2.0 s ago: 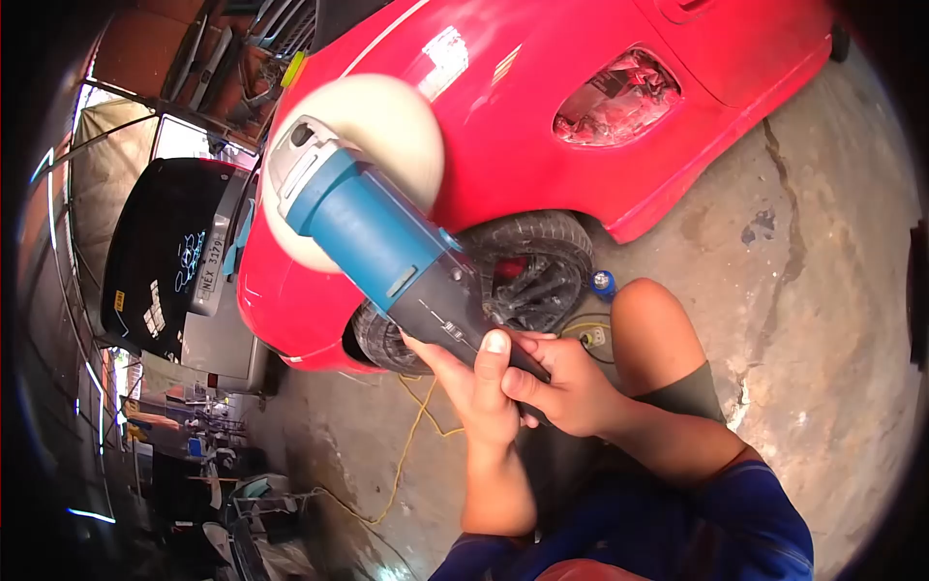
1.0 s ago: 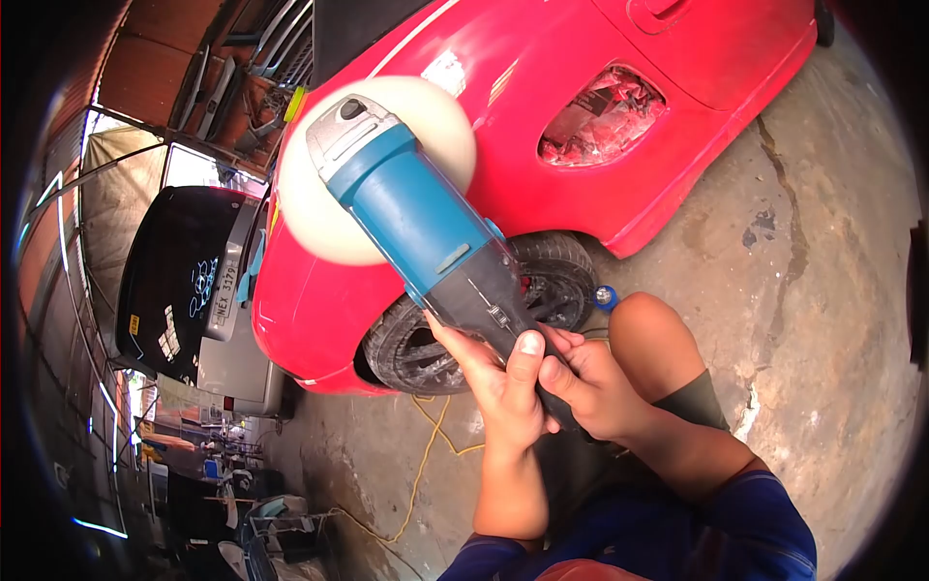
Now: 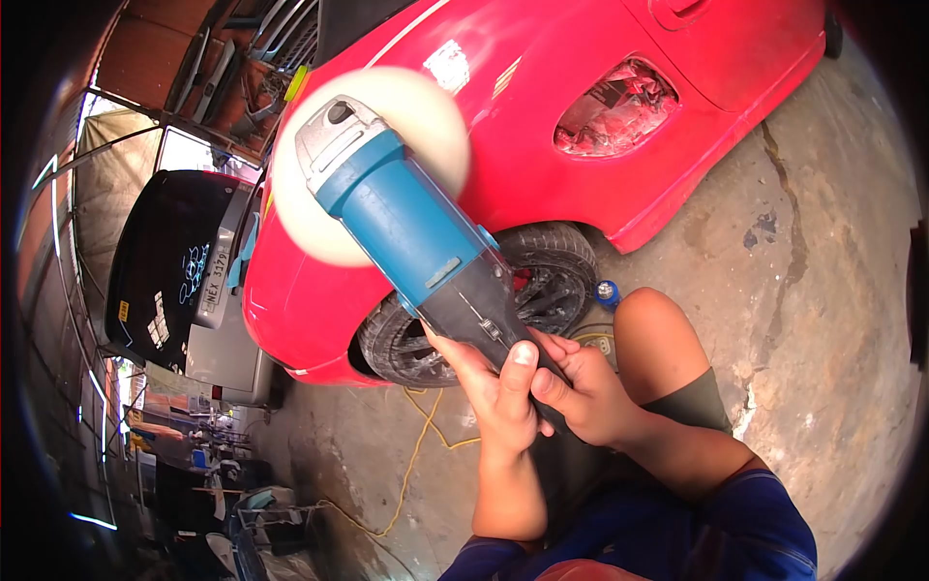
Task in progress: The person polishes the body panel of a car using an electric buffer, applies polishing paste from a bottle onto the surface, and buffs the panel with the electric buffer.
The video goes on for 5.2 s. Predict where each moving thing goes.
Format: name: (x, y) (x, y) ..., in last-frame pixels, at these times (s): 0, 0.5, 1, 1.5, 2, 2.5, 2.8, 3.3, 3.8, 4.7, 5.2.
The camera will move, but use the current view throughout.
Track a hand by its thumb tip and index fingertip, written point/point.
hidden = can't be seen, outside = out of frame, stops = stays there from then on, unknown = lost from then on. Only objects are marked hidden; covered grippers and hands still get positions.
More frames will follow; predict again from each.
teal electric buffer with white pad: (398, 218) (388, 232) (378, 248) (364, 263) (358, 298) (408, 278) (459, 261) (411, 239) (498, 251) (404, 292) (402, 316)
left hand: (523, 342)/(443, 291) (510, 353)/(435, 302) (495, 361)/(435, 313) (477, 373)/(426, 323) (461, 391)/(425, 343) (517, 383)/(459, 336) (492, 441)/(426, 371) (315, 484)/(285, 433) (500, 287)/(516, 250) (404, 316)/(431, 271) (404, 337)/(420, 282)
right hand: (527, 378)/(505, 349) (517, 387)/(496, 350) (501, 395)/(485, 348) (487, 405)/(474, 359) (467, 424)/(462, 379) (522, 416)/(507, 375) (559, 417)/(543, 425) (510, 400)/(505, 417) (582, 425)/(540, 421) (515, 425)/(512, 430) (513, 434)/(514, 433)

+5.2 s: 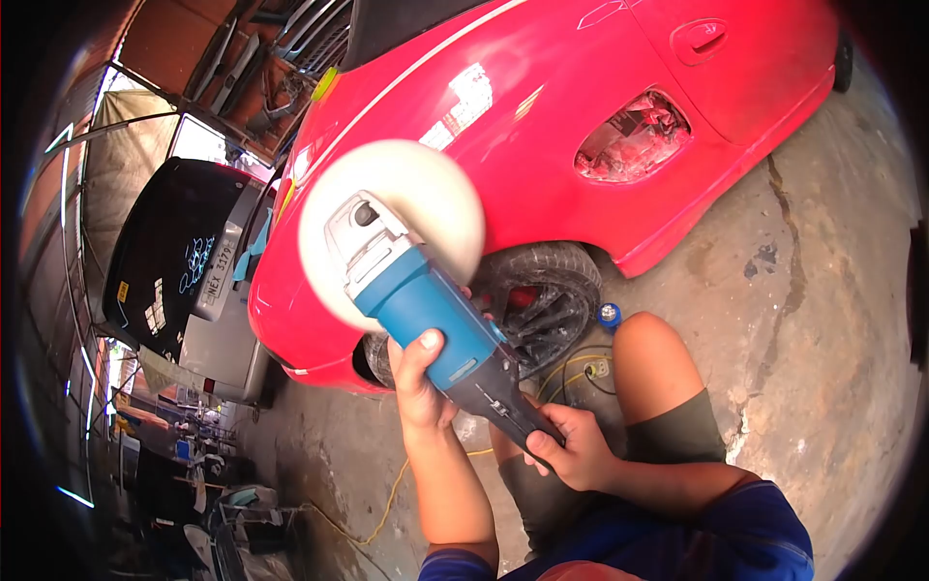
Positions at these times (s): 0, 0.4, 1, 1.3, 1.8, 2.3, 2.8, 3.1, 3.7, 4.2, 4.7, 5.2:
teal electric buffer with white pad: (427, 315) (486, 269) (413, 327) (406, 327) (504, 229) (421, 290) (358, 346) (324, 366) (260, 302) (383, 168) (356, 266) (321, 360)
left hand: (432, 333)/(446, 284) (494, 267)/(492, 240) (405, 327)/(414, 294) (400, 327)/(416, 293) (514, 217)/(506, 193) (411, 296)/(411, 251) (339, 355)/(358, 316) (303, 377)/(323, 339) (243, 286)/(277, 259) (378, 136)/(422, 133) (340, 245)/(364, 230) (297, 351)/(320, 332)
right hand: (524, 437)/(523, 437) (563, 420)/(551, 421) (506, 446)/(504, 444) (509, 439)/(506, 437) (586, 388)/(558, 393) (509, 422)/(498, 418) (445, 445)/(447, 438) (415, 449)/(423, 438) (350, 415)/(349, 390) (482, 354)/(486, 342) (430, 415)/(438, 399) (414, 449)/(427, 426)

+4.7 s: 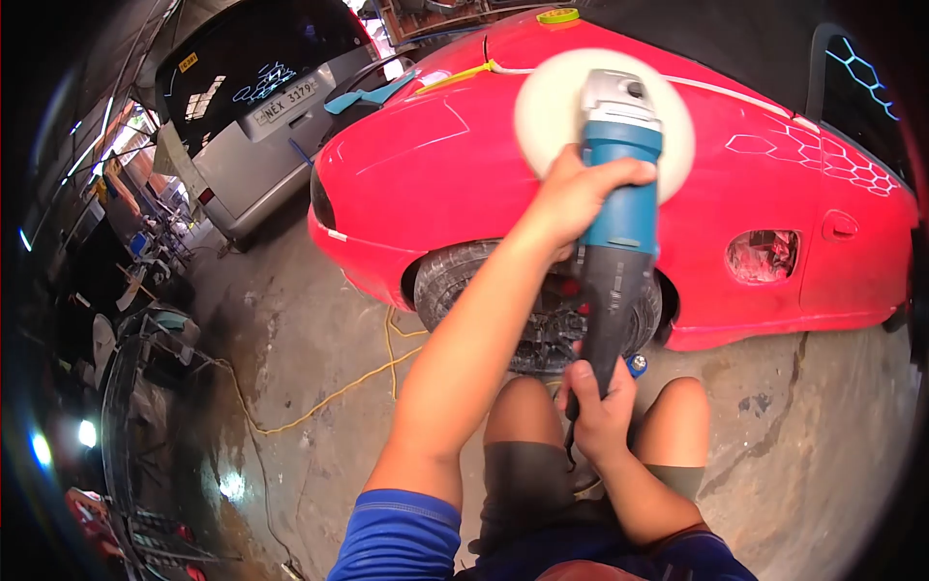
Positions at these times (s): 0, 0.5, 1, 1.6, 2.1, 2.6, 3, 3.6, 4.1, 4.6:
teal electric buffer with white pad: (621, 189) (471, 239) (669, 270) (588, 318) (497, 338) (611, 356) (461, 339) (651, 349) (475, 326) (545, 318)
left hand: (643, 166)/(629, 166) (463, 211)/(485, 210) (710, 265)/(687, 236) (609, 337)/(566, 270) (516, 352)/(511, 308) (625, 380)/(599, 322) (472, 347)/(464, 312) (670, 377)/(645, 322) (494, 326)/(477, 294) (561, 310)/(548, 276)
right hand: (575, 361)/(577, 350) (509, 387)/(520, 369) (633, 406)/(637, 402) (542, 407)/(551, 402) (525, 411)/(535, 401) (555, 425)/(565, 398) (519, 397)/(523, 382) (566, 429)/(578, 420) (511, 411)/(521, 401) (562, 426)/(579, 419)

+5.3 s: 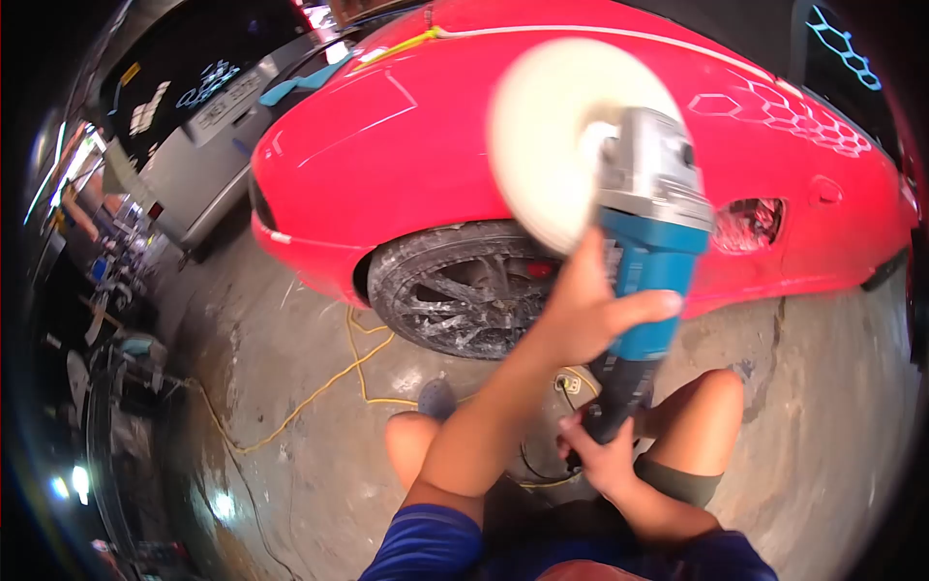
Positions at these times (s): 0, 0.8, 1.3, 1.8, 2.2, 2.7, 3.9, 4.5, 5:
teal electric buffer with white pad: (644, 269) (286, 380) (265, 392) (261, 342) (266, 356) (264, 373) (256, 357) (266, 323) (421, 407)
left hand: (673, 296)/(648, 213) (267, 430)/(267, 331) (250, 428)/(248, 356) (248, 370)/(250, 307) (244, 390)/(256, 322) (254, 407)/(253, 340) (249, 395)/(244, 318) (254, 355)/(257, 286) (266, 357)/(270, 286)
right hand: (560, 420)/(574, 426) (399, 455)/(394, 398) (552, 515)/(564, 512) (532, 508)/(543, 512) (544, 525)/(554, 526) (548, 538)/(552, 537) (491, 507)/(499, 512) (563, 395)/(605, 399) (590, 369)/(609, 352)

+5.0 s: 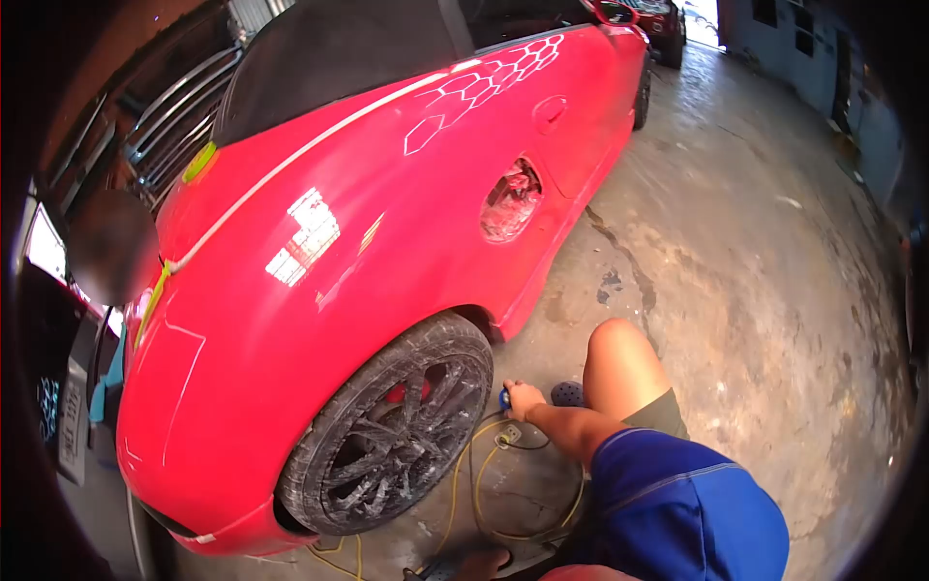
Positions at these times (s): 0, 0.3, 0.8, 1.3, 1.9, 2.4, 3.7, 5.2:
teal electric buffer with white pad: (433, 569) (410, 573) (407, 577) outside outside outside stops
blue polishing paste bottle: (507, 397) (476, 392) (402, 415) (378, 344) (149, 309) (155, 359) (156, 201) (282, 104)
left hand: outside outside/(238, 562) outside/(233, 563) outside/(226, 567) outside outside outside outside
right hand: (509, 414)/(507, 388) (458, 418)/(474, 360) (449, 437)/(392, 378) (373, 350)/(337, 346) (169, 277)/(136, 296) (176, 343)/(162, 353) (205, 151)/(156, 171) (320, 99)/(284, 102)

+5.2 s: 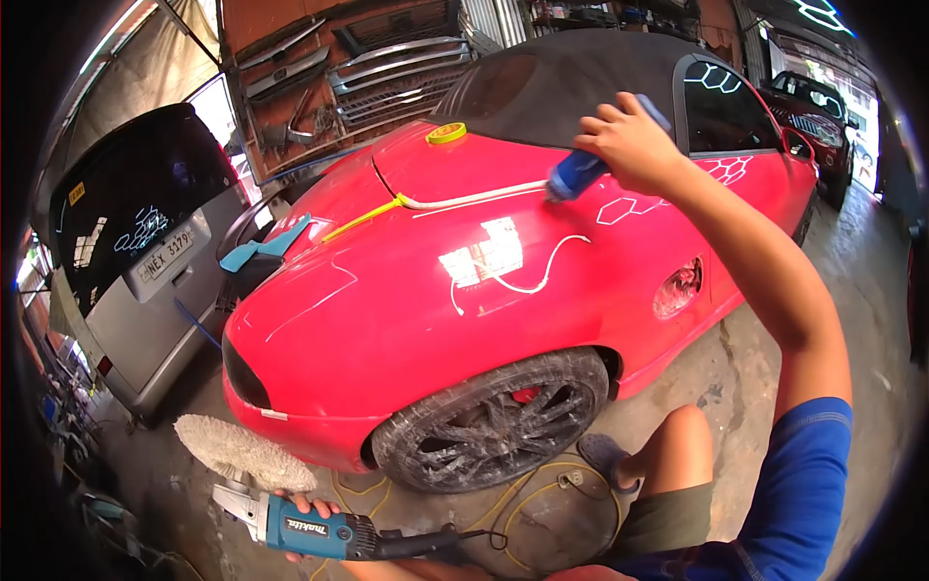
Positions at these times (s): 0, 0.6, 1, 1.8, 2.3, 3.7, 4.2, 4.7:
teal electric buffer with white pad: (305, 526) (299, 483) (297, 451) (508, 477) (639, 376) (590, 427) (548, 444) (574, 432)
blue polishing paste bottle: (598, 154) (688, 379) (699, 439) (696, 474) stops

